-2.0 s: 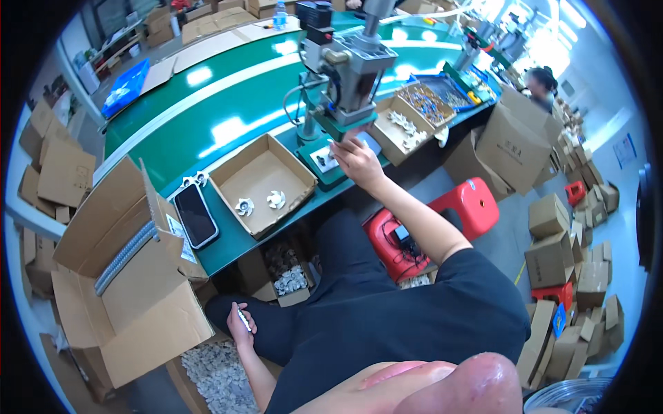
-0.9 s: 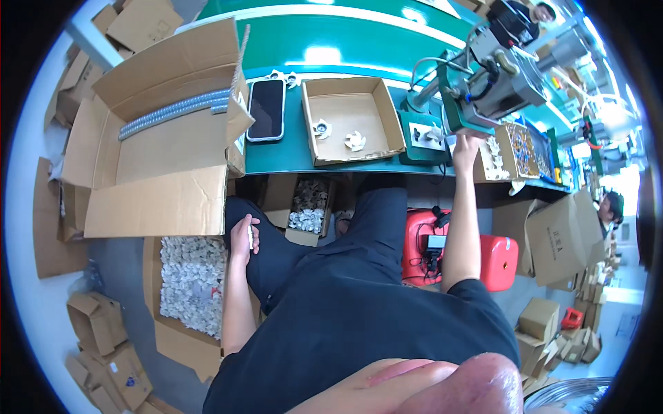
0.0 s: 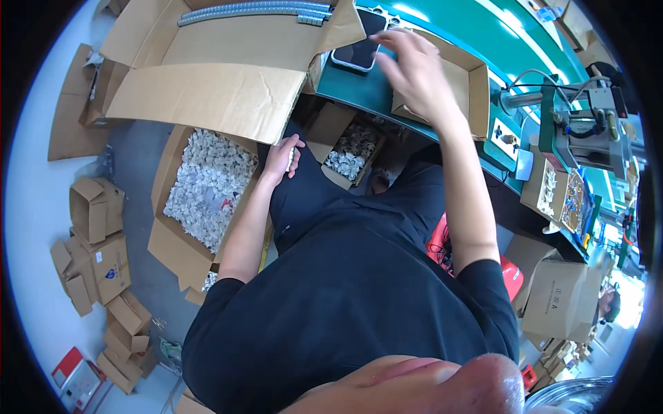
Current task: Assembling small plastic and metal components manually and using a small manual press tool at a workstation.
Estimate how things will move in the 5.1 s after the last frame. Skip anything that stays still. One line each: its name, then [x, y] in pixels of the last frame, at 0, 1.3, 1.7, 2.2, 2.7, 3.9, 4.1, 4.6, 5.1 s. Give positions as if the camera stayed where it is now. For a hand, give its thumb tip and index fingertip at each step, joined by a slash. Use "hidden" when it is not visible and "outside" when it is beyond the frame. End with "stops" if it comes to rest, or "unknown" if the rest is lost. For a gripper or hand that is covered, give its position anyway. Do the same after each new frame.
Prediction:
stack of metal bearings: [290, 159] [331, 183] [269, 166] [270, 156] [268, 158] [268, 159] [268, 159] [270, 154] [273, 154]
small metal bearing: hidden [461, 143] [503, 137] [508, 137] [505, 139] [505, 139] [505, 139] [505, 139] hidden
left hand: [295, 136]/[303, 147] [352, 165]/[359, 183] [269, 140]/[279, 147] [273, 135]/[281, 143] [270, 137]/[278, 145] [272, 137]/[279, 145] [272, 138]/[279, 145] [275, 134]/[281, 142] [278, 134]/[284, 143]
right hand: [386, 56]/[387, 38] [456, 150]/[462, 141] [508, 137]/[514, 138] [505, 135]/[512, 140] [551, 168]/[550, 170] [524, 147]/[515, 147] [520, 143]/[512, 144] [519, 141]/[516, 145] [528, 144]/[528, 145]

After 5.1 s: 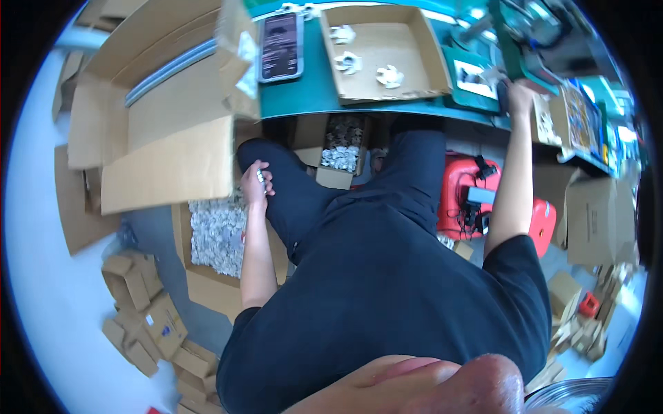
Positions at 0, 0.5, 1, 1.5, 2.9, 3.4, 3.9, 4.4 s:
stack of metal bearings: [261, 179] [261, 183] [342, 178] [339, 183] [253, 188] [256, 181] [250, 189] [251, 187]
white plastic impeller: [489, 76] [492, 85] [360, 47] stops
small metal bearing: hidden hidden hidden [385, 136] [485, 80] stops
left hand: [258, 160]/[267, 165] [255, 164]/[265, 167] [337, 160]/[358, 150] [343, 170]/[365, 154] [249, 176]/[257, 174] [252, 170]/[259, 170] [247, 176]/[254, 173] [247, 175]/[255, 171]
right hand: [510, 73]/[510, 73] [480, 80]/[493, 70] [361, 159]/[357, 147] [392, 142]/[391, 130] [539, 90]/[539, 87] [542, 89]/[545, 82] [491, 86]/[498, 79] [488, 86]/[492, 74]

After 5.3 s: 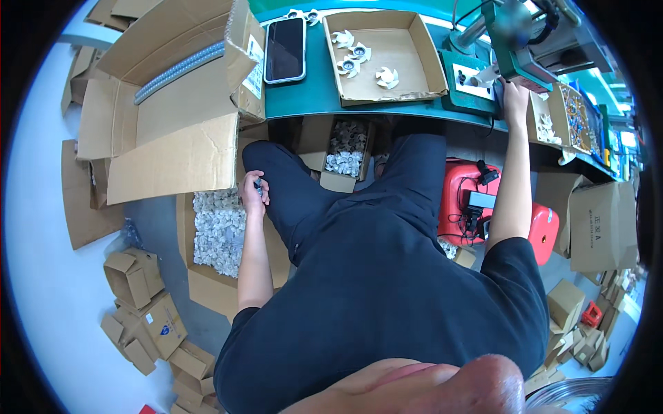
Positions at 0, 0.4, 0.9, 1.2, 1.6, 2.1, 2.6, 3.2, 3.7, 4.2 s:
stack of metal bearings: [258, 187] [290, 184] [346, 166] [353, 171] [347, 182] [335, 192] [291, 196] [266, 192] stops
white plastic impeller: [484, 78] [484, 82] [383, 77] stops
white plastic impeller: hidden hidden hidden hidden hidden hidden hidden [552, 96] [489, 88] [484, 81]
small metal bearing: hidden hidden hidden hidden [455, 91] [479, 80] [480, 83] [480, 83] [480, 83] hidden
left hand: [255, 176]/[263, 173] [287, 164]/[292, 156] [359, 171]/[359, 139] [371, 182]/[376, 147] [365, 168]/[375, 145] [344, 175]/[358, 170] [292, 176]/[303, 174] [265, 172]/[276, 170] stops
right hand: [501, 83]/[502, 82] [481, 84]/[493, 75] [417, 97]/[422, 72] [380, 179]/[367, 165] [453, 100]/[455, 86] [484, 82]/[485, 75] [535, 94]/[544, 90] [555, 94]/[548, 91] [495, 85]/[493, 82] [488, 72]/[488, 49]

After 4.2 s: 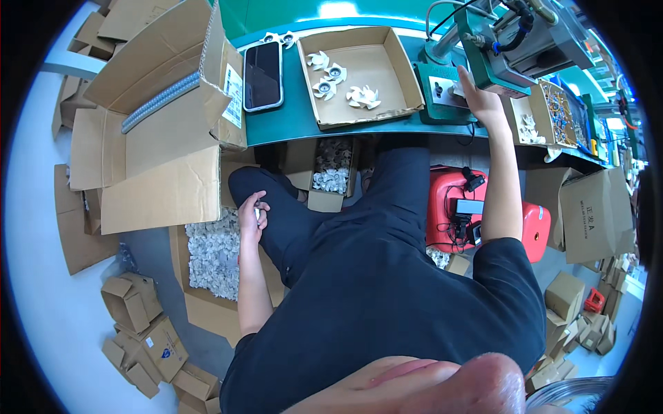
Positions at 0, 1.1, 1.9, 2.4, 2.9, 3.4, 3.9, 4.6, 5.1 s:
stack of metal bearings: [257, 214] [258, 212] [341, 198] [334, 200] [337, 217] [349, 216] [341, 204] [348, 204] [341, 203]
white plastic impeller: [459, 89] [467, 83] [465, 92] [396, 71] [359, 82] stops
small metal bearing: hidden hidden hidden hidden hidden hidden [471, 98] [448, 73] [456, 75]
left hand: [254, 195]/[264, 194] [254, 191]/[264, 189] [343, 182]/[348, 185] [339, 185]/[346, 184] [339, 201]/[348, 197] [352, 196]/[361, 195] [338, 194]/[343, 190] [352, 191]/[357, 191] [345, 189]/[348, 191]
right hand: [462, 80]/[460, 57] [485, 76]/[488, 73] [460, 92]/[472, 85] [409, 100]/[418, 85] [350, 211]/[345, 201] [358, 204]/[353, 197] [462, 108]/[471, 99] [458, 82]/[465, 73] [521, 103]/[527, 108]

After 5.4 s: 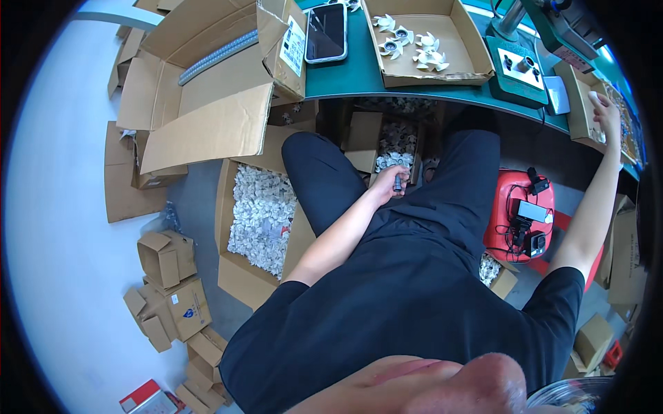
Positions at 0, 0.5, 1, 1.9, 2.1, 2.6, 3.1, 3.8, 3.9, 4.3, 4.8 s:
white plastic impeller: [596, 100] [550, 72] [531, 64] [518, 60] [534, 66] [470, 46] [449, 42] stops
small metal bearing: hidden hidden hidden hidden hidden hidden hidden hidden [406, 190] [427, 148] [525, 65]
left hand: [404, 169]/[407, 171] [405, 170]/[408, 171] [405, 168]/[410, 170] [406, 165]/[410, 167] [407, 167]/[411, 170] [403, 159]/[416, 175] [393, 166]/[423, 175] [391, 160]/[421, 177] [395, 162]/[423, 174] [405, 159]/[418, 178] [403, 168]/[410, 171]
right hand: [591, 95]/[593, 96] [561, 70]/[551, 61] [535, 57]/[533, 61] [540, 52]/[539, 51] [532, 68]/[534, 51] [476, 47]/[484, 31] [405, 191]/[406, 183] [407, 195]/[406, 184] [409, 195]/[407, 184] [431, 157]/[431, 141] [530, 64]/[536, 58]

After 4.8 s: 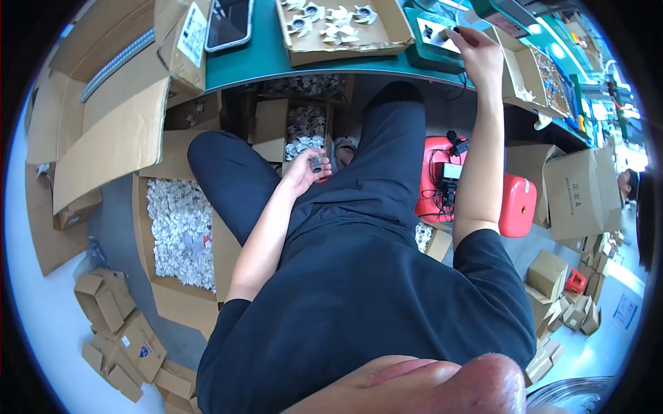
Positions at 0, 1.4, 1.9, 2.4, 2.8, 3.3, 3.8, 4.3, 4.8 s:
stack of metal bearings: [315, 165] [314, 164] [316, 164] [315, 163] [315, 159] [316, 158] [315, 151] [317, 147] [329, 149]
white plastic impeller: hidden [463, 21] [459, 29] [456, 30] [456, 30] [450, 28] [421, 26] [358, 29] [358, 29]
left hand: [316, 150]/[324, 152] [314, 149]/[322, 151] [317, 148]/[324, 150] [318, 149]/[323, 150] [316, 147]/[324, 149] [318, 151]/[318, 144] [317, 144]/[320, 141] [320, 146]/[318, 139] [324, 146]/[329, 138]
right hand: [453, 31]/[459, 26] [461, 33]/[465, 20] [457, 34]/[458, 23] [478, 35]/[480, 25] [469, 21]/[471, 23] [448, 30]/[455, 21] [415, 33]/[430, 22] [324, 130]/[318, 118] [333, 149]/[321, 144]

